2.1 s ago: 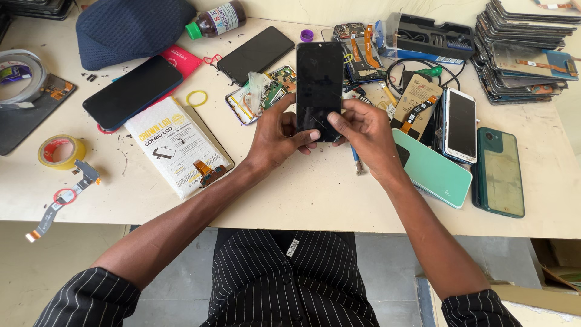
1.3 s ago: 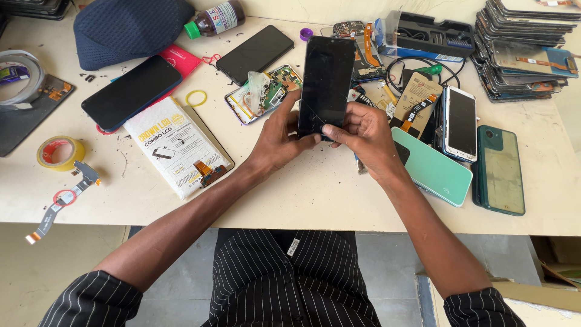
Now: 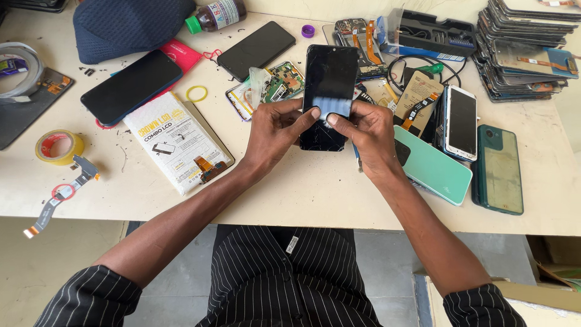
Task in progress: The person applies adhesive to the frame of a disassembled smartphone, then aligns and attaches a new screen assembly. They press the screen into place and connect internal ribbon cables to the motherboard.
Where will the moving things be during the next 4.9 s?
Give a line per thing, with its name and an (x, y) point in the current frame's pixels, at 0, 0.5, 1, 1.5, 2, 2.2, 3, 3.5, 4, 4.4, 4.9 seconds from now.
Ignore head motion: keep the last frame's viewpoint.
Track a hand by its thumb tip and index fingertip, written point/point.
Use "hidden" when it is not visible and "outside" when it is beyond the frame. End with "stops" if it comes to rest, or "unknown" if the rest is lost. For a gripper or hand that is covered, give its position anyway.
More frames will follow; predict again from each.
phone screen and frame assembly: (328, 97) (319, 110) (322, 112) (323, 118) (322, 116) (324, 116) (322, 119) (303, 123) (310, 126) (311, 128) (310, 123)
left hand: (318, 112)/(319, 109) (316, 111)/(308, 113) (317, 115)/(315, 114) (319, 108)/(317, 122) (317, 107)/(314, 125) (316, 109)/(319, 121) (315, 108)/(317, 110) (286, 81)/(325, 102) (295, 94)/(332, 111) (301, 99)/(335, 114) (293, 98)/(328, 116)
right hand: (331, 123)/(330, 111) (324, 132)/(323, 122) (327, 124)/(325, 119) (327, 129)/(326, 120) (327, 126)/(325, 117) (338, 111)/(330, 113) (335, 114)/(332, 116) (332, 118)/(332, 97) (320, 131)/(321, 112) (321, 127)/(335, 110) (328, 129)/(348, 107)

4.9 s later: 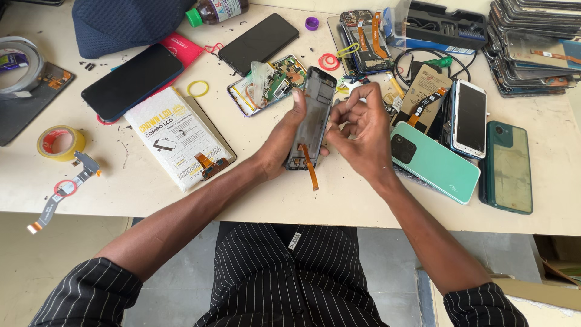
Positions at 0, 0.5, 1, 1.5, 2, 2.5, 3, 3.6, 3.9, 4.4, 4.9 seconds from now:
phone screen and frame assembly: (310, 119) (306, 117) (305, 115) (306, 112) (322, 117) (334, 117) (335, 119) (327, 126) (325, 131) (317, 134) (323, 157)
left hand: (294, 93)/(330, 112) (283, 85)/(325, 95) (279, 84)/(324, 96) (274, 86)/(313, 96) (291, 90)/(326, 99) (324, 141)/(324, 95) (325, 121)/(327, 103) (318, 114)/(316, 105) (317, 112)/(325, 119) (316, 109)/(324, 112) (334, 137)/(334, 132)
right hand: (330, 125)/(350, 103) (348, 110)/(349, 95) (347, 103)/(345, 94) (315, 147)/(312, 126) (314, 132)/(316, 123) (330, 118)/(332, 113) (344, 104)/(362, 77) (334, 113)/(351, 76) (331, 118)/(342, 79) (347, 95)/(342, 82) (321, 96)/(303, 54)

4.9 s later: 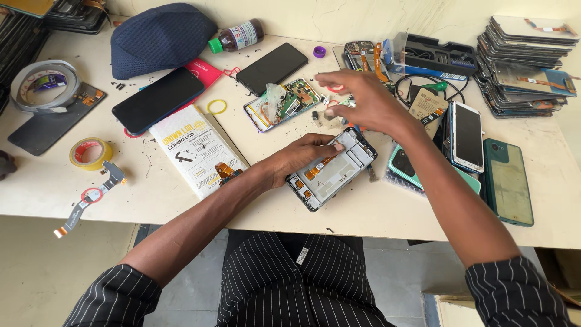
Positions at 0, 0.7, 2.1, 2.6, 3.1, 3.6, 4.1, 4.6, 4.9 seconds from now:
phone screen and frame assembly: (332, 168) (333, 169) (299, 91) (302, 130) (296, 144) (303, 144) (292, 130) (269, 125) (274, 127)
phone back housing with motherboard: (282, 104) (283, 108) (317, 138) stops
small green circuit board: hidden hidden hidden hidden hidden hidden hidden (320, 139) (328, 124)
left hand: (343, 149)/(342, 146) (341, 147)/(337, 145) (285, 72)/(293, 75) (282, 61)/(320, 95) (315, 113)/(335, 119) (304, 87)/(342, 116) (297, 79)/(329, 86) (280, 71)/(296, 86) (293, 82)/(304, 92)
right hand: (331, 113)/(316, 77) (308, 122)/(284, 79) (346, 97)/(332, 93) (337, 116)/(324, 106) (341, 94)/(332, 85) (345, 101)/(348, 99) (346, 99)/(343, 103) (321, 147)/(322, 136) (341, 122)/(340, 116)

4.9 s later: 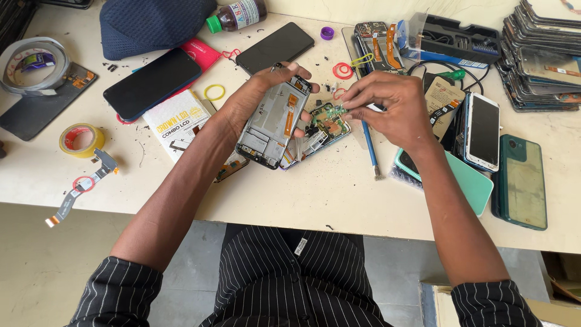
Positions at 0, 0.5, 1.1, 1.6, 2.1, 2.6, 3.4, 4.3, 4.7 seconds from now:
phone screen and frame assembly: (274, 116) (293, 139) (307, 147) (316, 157) (315, 158) (316, 153) (314, 152) (292, 128) (274, 114)
small green circuit board: (334, 113) (337, 118) (361, 99) (340, 121) (336, 121) (336, 115) (333, 114) (307, 87) (285, 74)
left hand: (295, 66)/(308, 77) (329, 126)/(339, 99) (330, 139)/(348, 110) (334, 148)/(351, 119) (339, 140)/(347, 120) (339, 116)/(350, 117) (328, 102)/(334, 111) (293, 60)/(317, 84) (276, 50)/(298, 65)
right hand: (349, 111)/(347, 104) (350, 113)/(350, 92) (369, 95)/(368, 76) (337, 106)/(335, 80) (328, 107)/(329, 84) (347, 95)/(341, 85) (343, 118)/(339, 108) (355, 100)/(350, 87) (332, 122)/(326, 110)

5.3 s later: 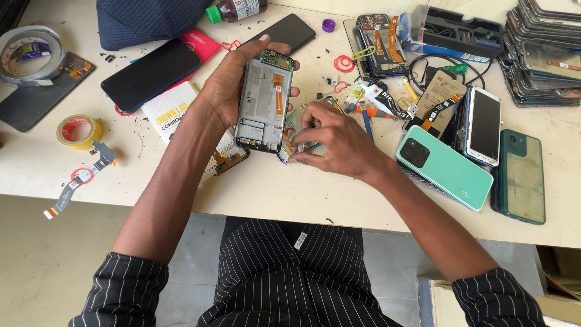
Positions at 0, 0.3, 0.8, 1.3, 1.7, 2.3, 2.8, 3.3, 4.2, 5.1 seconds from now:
phone screen and frame assembly: (265, 102) (269, 104) (298, 134) (303, 140) (302, 141) (304, 145) (305, 145) (301, 127) stops
small green circuit board: (275, 61) (280, 62) (308, 91) (311, 99) (310, 100) (309, 102) (310, 101) (289, 83) (287, 81) (284, 79)
orange ribbon cable: (300, 147) (307, 134) (336, 93) (331, 101) (327, 106) (339, 121) (354, 130) (330, 93) (331, 88) (333, 88)
left hand: (264, 36)/(287, 50) (270, 42)/(291, 52) (330, 100)/(328, 96) (332, 111)/(321, 83) (330, 94)/(321, 110) (329, 103)/(328, 111) (334, 102)/(333, 108) (311, 73)/(307, 87) (310, 71)/(309, 81) (306, 70)/(307, 78)
right hand: (295, 164)/(297, 147) (315, 149)/(318, 144) (349, 123)/(349, 119) (346, 123)/(334, 111) (343, 125)/(341, 119) (337, 120)/(339, 111) (339, 116)/(337, 102) (349, 123)/(336, 97) (358, 108)/(352, 95) (358, 111)/(353, 85)

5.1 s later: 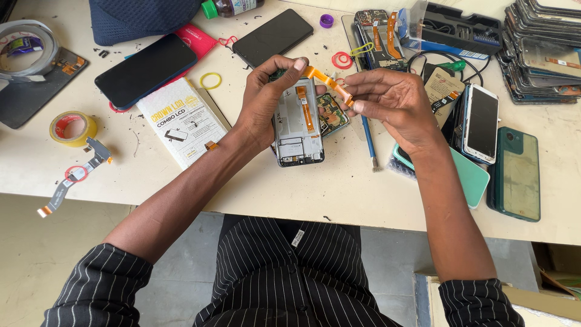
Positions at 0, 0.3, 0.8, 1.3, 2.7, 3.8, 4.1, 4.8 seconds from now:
phone screen and frame assembly: (297, 120) (297, 122) (299, 121) (294, 115) (307, 119) (329, 132) stops
small green circuit board: (281, 74) (286, 81) (289, 81) (286, 72) (306, 76) (327, 89) (326, 90) (334, 89)
orange ribbon cable: (330, 84) (324, 85) (330, 89) (326, 89) hidden (339, 120) (330, 126) (353, 87)
left hand: (303, 65)/(303, 74) (309, 74)/(312, 79) (307, 81)/(313, 71) (307, 81)/(294, 36) (315, 99)/(311, 69) (333, 116)/(341, 87) (328, 124)/(342, 91) (313, 80)/(343, 84)
right hand: (354, 107)/(349, 81) (365, 91)/(358, 84) (350, 104)/(352, 94) (347, 108)/(352, 84) (374, 78)/(378, 70) (333, 101)/(335, 90) (334, 103)/(335, 91) (359, 85)/(360, 78)

